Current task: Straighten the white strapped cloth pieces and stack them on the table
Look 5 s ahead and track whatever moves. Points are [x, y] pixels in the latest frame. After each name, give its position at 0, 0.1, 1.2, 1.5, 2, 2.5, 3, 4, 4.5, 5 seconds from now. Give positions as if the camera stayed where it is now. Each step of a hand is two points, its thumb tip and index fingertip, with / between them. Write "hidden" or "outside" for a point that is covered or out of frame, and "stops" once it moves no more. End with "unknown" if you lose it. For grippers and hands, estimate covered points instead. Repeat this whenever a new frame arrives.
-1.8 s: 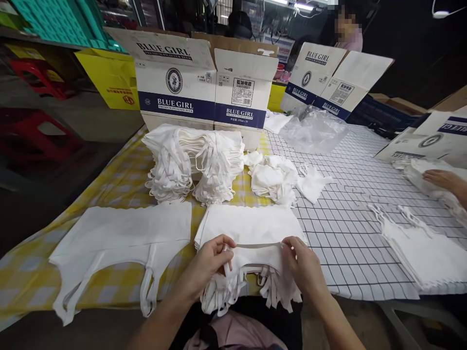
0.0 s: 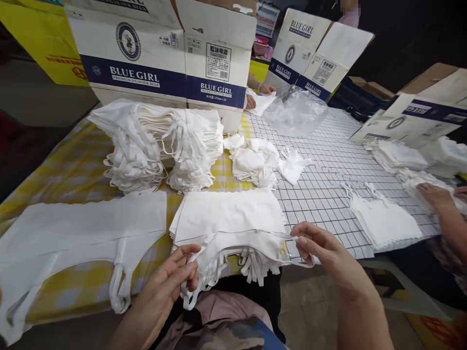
white strapped cloth piece: [229, 226] [230, 225] [230, 225] [230, 225] [233, 214] [229, 227] [231, 237] outside [95, 246] [79, 234]
left hand: [197, 259]/[201, 250] [198, 261]/[204, 254] [191, 204]/[181, 212] [192, 207]/[183, 212] [177, 192]/[177, 190] [173, 244]/[168, 245] [172, 271]/[171, 276] outside [7, 224]/[14, 231] [61, 216]/[52, 205]
right hand: [300, 235]/[293, 237] [299, 239]/[291, 244] [273, 201]/[272, 200] [277, 200]/[275, 197] [300, 186]/[298, 185] [297, 225]/[292, 224] [292, 243]/[290, 245] [134, 266]/[146, 269] [161, 202]/[161, 201] [191, 196]/[190, 191]

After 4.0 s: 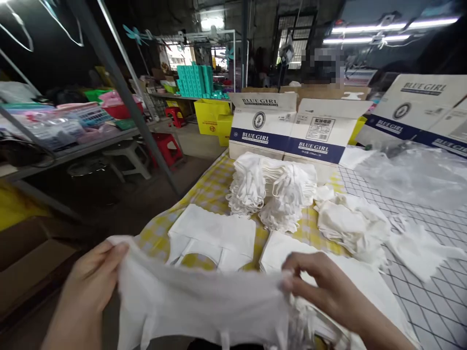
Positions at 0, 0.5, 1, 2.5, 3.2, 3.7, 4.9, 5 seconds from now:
white strapped cloth piece: [201, 306] [214, 240] [216, 228] stops
white strapped cloth piece: [328, 277] [328, 277] [328, 277] [327, 281] [328, 276] [330, 277] [319, 279] [320, 279]
left hand: [138, 241]/[142, 233] [189, 208]/[187, 212] [213, 214]/[211, 205] [298, 244]/[298, 250] [292, 264]/[291, 260] [289, 277]/[286, 270] [279, 234]/[274, 234] [277, 234]/[274, 233]
right hand: [284, 278]/[286, 285] [255, 226]/[254, 224] [291, 233]/[288, 227] [374, 285]/[365, 287] [393, 301]/[385, 301] [433, 340]/[413, 324] [383, 280]/[385, 289] [387, 281]/[391, 291]

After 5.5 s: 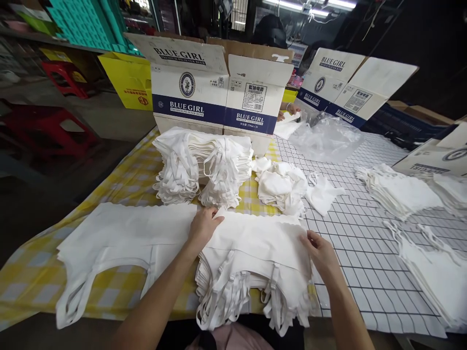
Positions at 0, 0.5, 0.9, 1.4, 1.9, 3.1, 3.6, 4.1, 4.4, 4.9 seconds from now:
white strapped cloth piece: [256, 249] [287, 201] [262, 251] [260, 256] [259, 258] [103, 277] [136, 244] [127, 238] stops
left hand: [221, 217]/[219, 219] [220, 180]/[216, 179] [206, 262]/[208, 265] [195, 278]/[200, 287] [190, 290]/[196, 296] [31, 245]/[41, 242] [92, 213]/[92, 214] [171, 241]/[170, 230] [238, 277]/[237, 255] [234, 291]/[241, 266]
right hand: [301, 236]/[303, 243] [358, 216]/[357, 213] [330, 275]/[322, 272] [326, 287]/[322, 288] [330, 293]/[327, 292] [181, 236]/[187, 237] [193, 215]/[194, 213] [258, 227]/[257, 225] [288, 267]/[290, 267] [286, 279]/[283, 264]

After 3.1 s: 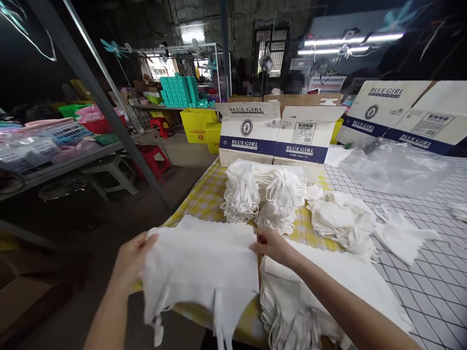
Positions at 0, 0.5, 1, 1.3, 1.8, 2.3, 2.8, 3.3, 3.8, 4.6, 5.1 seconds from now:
white strapped cloth piece: [202, 267] [212, 249] [213, 242] stops
white strapped cloth piece: [328, 287] [328, 287] [328, 287] [328, 287] [328, 287] [326, 286] [323, 280] [331, 276] [336, 277] [317, 274] [316, 271]
left hand: [164, 233]/[164, 233] [186, 218]/[184, 219] [245, 250]/[243, 240] [309, 305]/[305, 280] [307, 317]/[311, 292] [297, 283]/[302, 281] [294, 248]/[295, 252] [298, 258]/[297, 257] [294, 290]/[296, 284] [279, 239]/[272, 239] [280, 240]/[269, 244]
right hand: [254, 247]/[259, 249] [252, 232]/[252, 229] [327, 253]/[325, 252] [371, 310]/[373, 313] [370, 328]/[361, 307] [380, 314]/[370, 310] [368, 278]/[364, 285] [387, 289]/[381, 290] outside/[448, 347] [378, 274]/[383, 277] [379, 269]/[376, 268]

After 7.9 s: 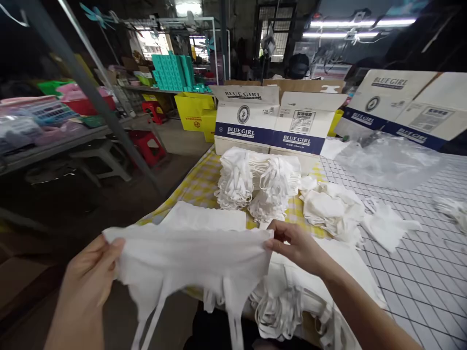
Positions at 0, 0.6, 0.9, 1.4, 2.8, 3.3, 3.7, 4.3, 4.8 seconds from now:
white strapped cloth piece: [190, 262] [182, 211] [158, 230] [202, 236] [212, 225] stops
white strapped cloth piece: [317, 277] [317, 277] [317, 277] [317, 277] [317, 277] [317, 277] [315, 260] stops
right hand: [268, 243]/[274, 246] [258, 198]/[268, 205] [250, 214]/[257, 218] [243, 223]/[241, 222] [323, 245]/[317, 243] [343, 292]/[342, 287] [349, 300]/[334, 285] [360, 265]/[349, 267] [353, 264]/[346, 263]

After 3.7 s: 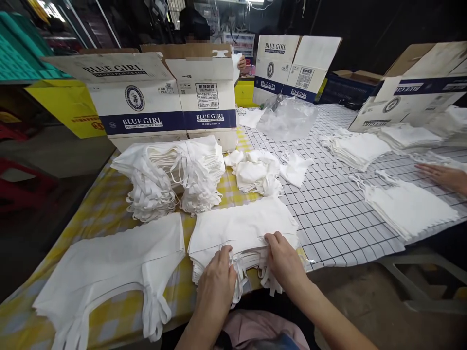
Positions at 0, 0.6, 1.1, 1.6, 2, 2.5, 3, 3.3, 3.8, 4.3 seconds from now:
white strapped cloth piece: [243, 231] [244, 231] [244, 229] [244, 230] [245, 232] [246, 231] [244, 229] [241, 230] [240, 230] [240, 208]
left hand: [228, 266]/[233, 249] [211, 226]/[218, 224] [212, 226]/[216, 224] [207, 279]/[209, 263] [211, 291]/[209, 271] [208, 291]/[205, 273] [193, 249]/[191, 242] [204, 221]/[199, 226] [199, 218]/[200, 215] [192, 194]/[189, 193]
right hand: [274, 248]/[265, 241] [276, 216]/[271, 221] [273, 217]/[269, 219] [293, 235]/[291, 233] [306, 254]/[298, 240] [310, 253]/[304, 252] [297, 233]/[296, 236] [281, 208]/[283, 209] [276, 204]/[274, 201] [292, 178]/[290, 182]

